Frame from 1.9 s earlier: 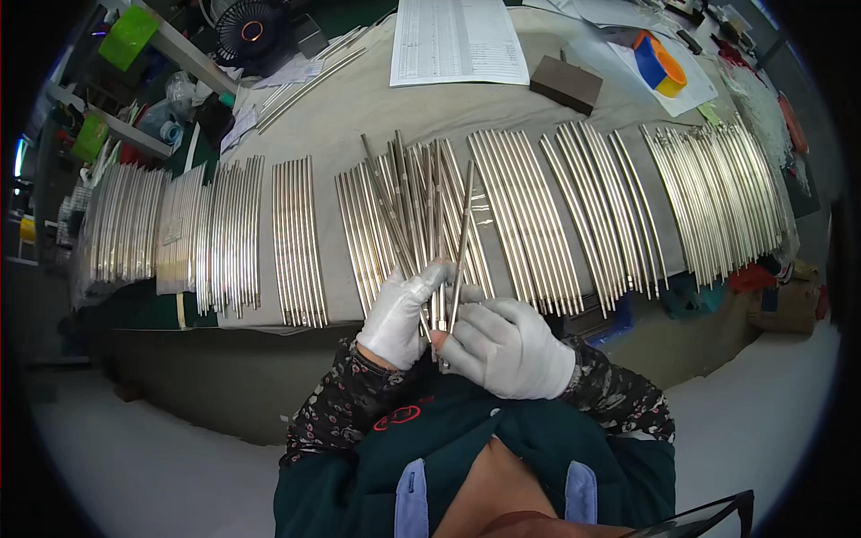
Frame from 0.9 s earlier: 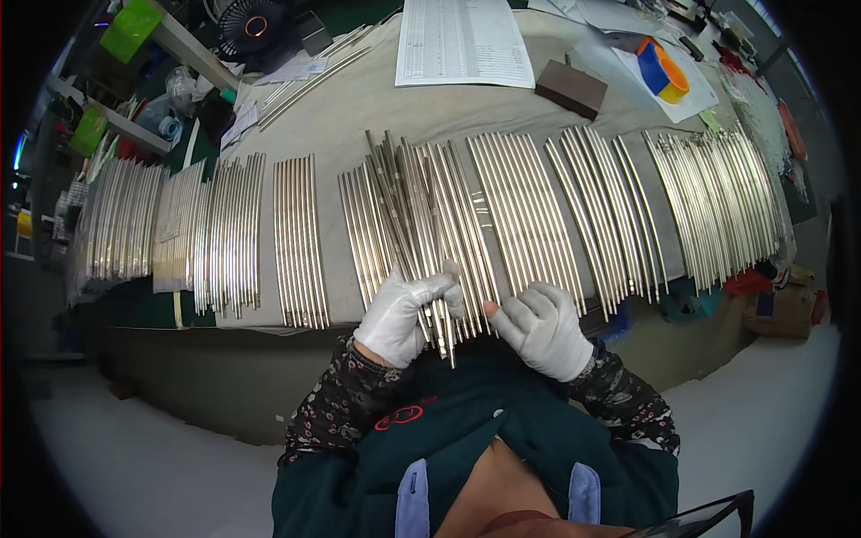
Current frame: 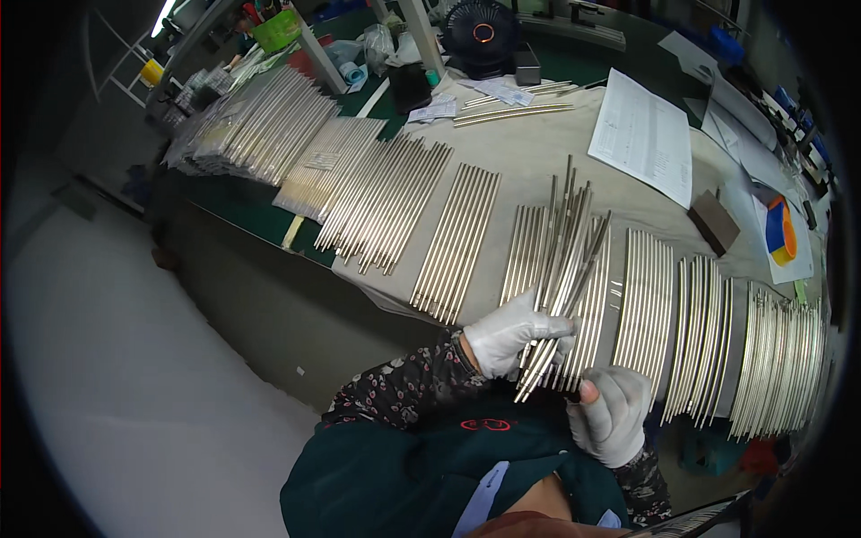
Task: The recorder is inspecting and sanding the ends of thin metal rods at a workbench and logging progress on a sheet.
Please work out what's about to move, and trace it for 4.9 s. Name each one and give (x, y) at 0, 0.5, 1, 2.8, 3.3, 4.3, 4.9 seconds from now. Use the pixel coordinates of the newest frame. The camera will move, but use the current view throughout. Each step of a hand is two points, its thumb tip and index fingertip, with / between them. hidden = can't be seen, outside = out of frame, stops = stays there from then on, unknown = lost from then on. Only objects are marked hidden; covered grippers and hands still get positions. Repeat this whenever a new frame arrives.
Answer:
bunch of thin metal rods: (561, 280) (398, 187) (406, 193) (416, 202) stops
left hand: (571, 324)/(573, 305) (393, 229)/(386, 205) (384, 228)/(372, 195) (537, 401)/(586, 343) (544, 385)/(571, 345) (478, 338)/(470, 336) (479, 343)/(477, 338)
right hand: (574, 398)/(579, 382) (607, 388)/(610, 364) (599, 392)/(599, 370) (571, 385)/(573, 368) (569, 391)/(572, 383) (519, 398)/(530, 352) (508, 370)/(494, 339)

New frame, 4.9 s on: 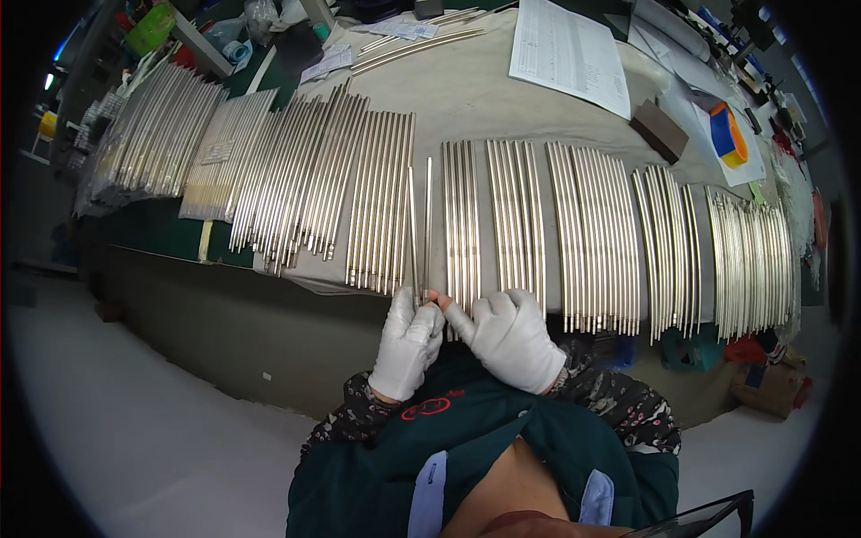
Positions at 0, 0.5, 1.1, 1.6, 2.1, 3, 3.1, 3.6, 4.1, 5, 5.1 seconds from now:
bunch of thin metal rods: (459, 231) (466, 236) (456, 252) (266, 153) (268, 167) (261, 173) (261, 173) hidden hidden hidden hidden
narrow row of metal rods: (381, 202) (381, 202) (381, 202) (381, 202) (381, 202) (384, 201) (383, 202) (453, 218) (441, 217) stops
wide row of metal rods: (595, 237) (595, 237) (595, 237) (595, 237) (595, 237) (595, 237) (595, 237) (579, 236) (508, 231) (509, 223) (508, 224)
left hand: (432, 306)/(429, 301) (435, 301)/(441, 300) (465, 291)/(469, 275) (287, 195)/(275, 183) (278, 176)/(259, 176) (405, 214)/(356, 180) (410, 213)/(360, 179) (473, 250)/(432, 188) (464, 308)/(466, 227) (487, 345)/(506, 270) (486, 345)/(506, 270)
right hand: (473, 326)/(448, 298) (471, 332)/(451, 304) (465, 367)/(465, 359) (538, 343)/(538, 337) (546, 338)/(541, 329) (562, 332)/(560, 324) (565, 331)/(563, 323) (539, 309)/(557, 243) (465, 319)/(484, 243) (649, 282)/(683, 244) (641, 283)/(676, 241)

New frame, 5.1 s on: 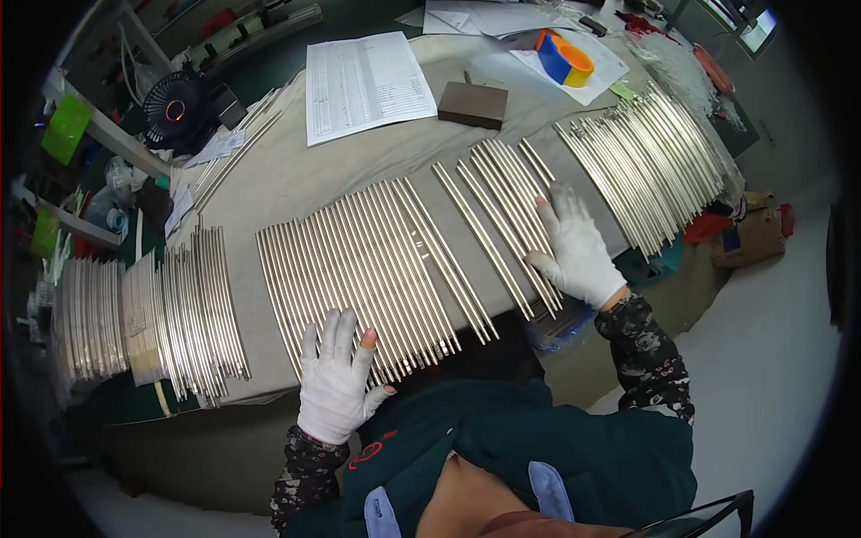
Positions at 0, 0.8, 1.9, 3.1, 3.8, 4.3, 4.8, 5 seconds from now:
brown sanding block: (472, 105) (472, 105) (472, 105) (461, 102) (430, 208) (410, 195) (408, 170) (499, 132)
wide row of metal rods: (366, 278) (395, 273) (397, 268) (401, 271) (391, 275) (385, 277) (388, 275) (402, 267)
loose row of metal rods: (522, 219) (477, 237) (477, 230) hidden hidden hidden hidden hidden
left hand: (399, 392)/(373, 325) (498, 363)/(488, 291) (421, 379)/(404, 305) (473, 360)/(465, 291) unknown
right hand: (525, 255)/(541, 195) (511, 353)/(487, 271) (445, 366)/(413, 304) (471, 125)/(468, 80) (450, 227)/(443, 182) (421, 224)/(414, 176) (410, 195)/(407, 155) (495, 154)/(506, 114)

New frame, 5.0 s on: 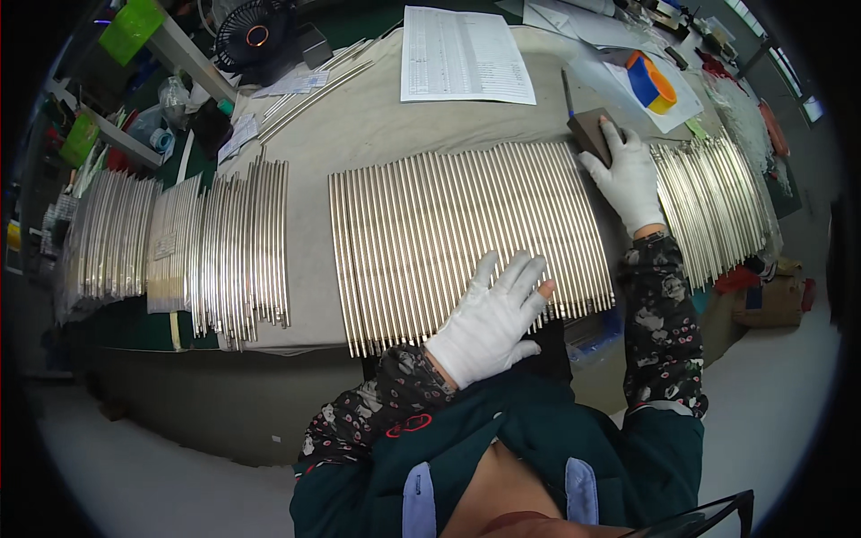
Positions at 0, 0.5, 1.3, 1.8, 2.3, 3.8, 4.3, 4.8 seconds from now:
brown sanding block: (593, 137) (608, 157) stops
left hand: (534, 352)/(548, 285) (327, 283)/(312, 251) (331, 279)/(317, 252) (330, 280)/(317, 251) (334, 280)/(322, 254) (350, 280)/(337, 259) (351, 281)/(340, 262) (354, 284)/(342, 267)
right hand: (581, 156)/(599, 122) (593, 270)/(599, 261) (579, 284)/(584, 268) (569, 295)/(571, 278) (562, 302)/(559, 281) (527, 307)/(515, 283) (514, 311)/(501, 284) (504, 313)/(487, 288)

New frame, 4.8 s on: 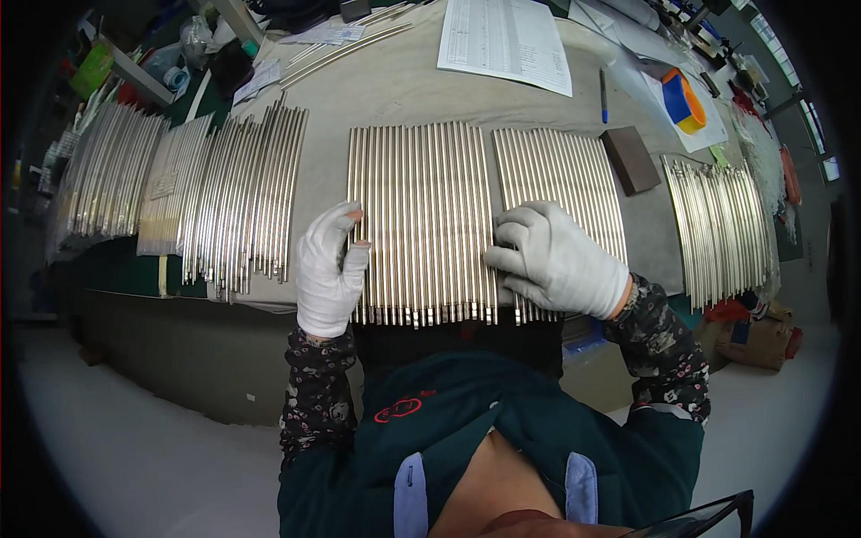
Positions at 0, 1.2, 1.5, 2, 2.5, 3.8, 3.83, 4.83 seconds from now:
wide row of metal rods: (484, 223) (474, 217) (470, 217) (468, 217) (466, 218) (504, 217) (513, 218) (628, 222)
left hand: (364, 239)/(354, 221) (373, 237)/(357, 215) (373, 236)/(356, 213) (371, 234)/(356, 214) (364, 233)/(363, 210) (362, 230)/(366, 208) (356, 231)/(359, 211) (579, 149)/(606, 144)
right hand: (511, 290)/(498, 262) (478, 288)/(456, 258) (465, 285)/(449, 256) (456, 292)/(431, 261) (442, 293)/(416, 265) (418, 294)/(403, 263) (420, 296)/(407, 261) (598, 254)/(627, 231)

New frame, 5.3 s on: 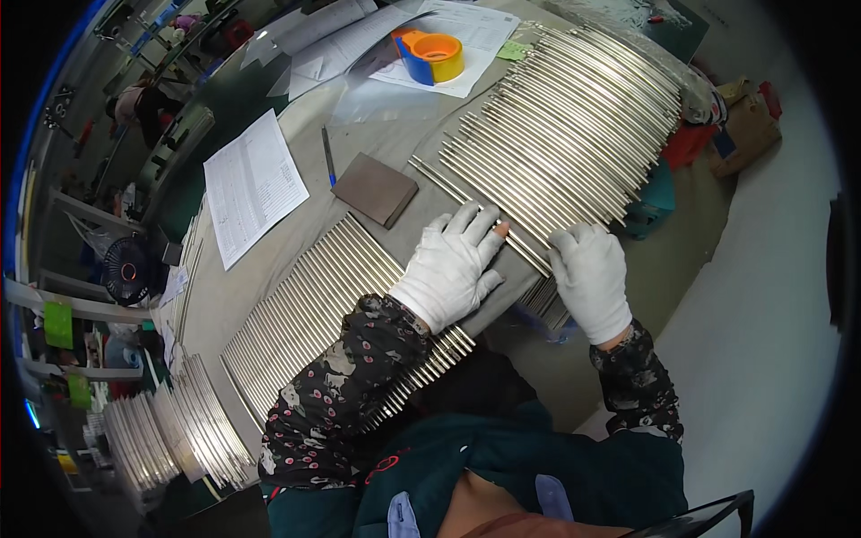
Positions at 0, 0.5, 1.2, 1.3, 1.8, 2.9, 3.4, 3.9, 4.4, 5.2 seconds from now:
bunch of thin metal rods: (480, 213) (481, 216) (479, 229) (479, 230) (483, 228) (473, 233) (475, 231) (470, 230) (471, 244) (473, 238)
left hand: (493, 276)/(501, 224) (491, 275)/(498, 223) (494, 231)/(497, 236) (495, 233)/(497, 238) (505, 232)/(499, 236) (495, 235)/(492, 242) (498, 233)/(492, 240) (495, 232)/(493, 240) (494, 241)/(486, 234) (497, 218)/(494, 232)
right hand: (552, 253)/(558, 246) (553, 253)/(562, 254) (561, 251)/(567, 248) (564, 253)/(569, 248) (519, 288)/(530, 277) (574, 228)/(576, 229) (568, 229)/(573, 225) (501, 292)/(502, 278) (576, 213)/(577, 215) (547, 235)/(547, 207)

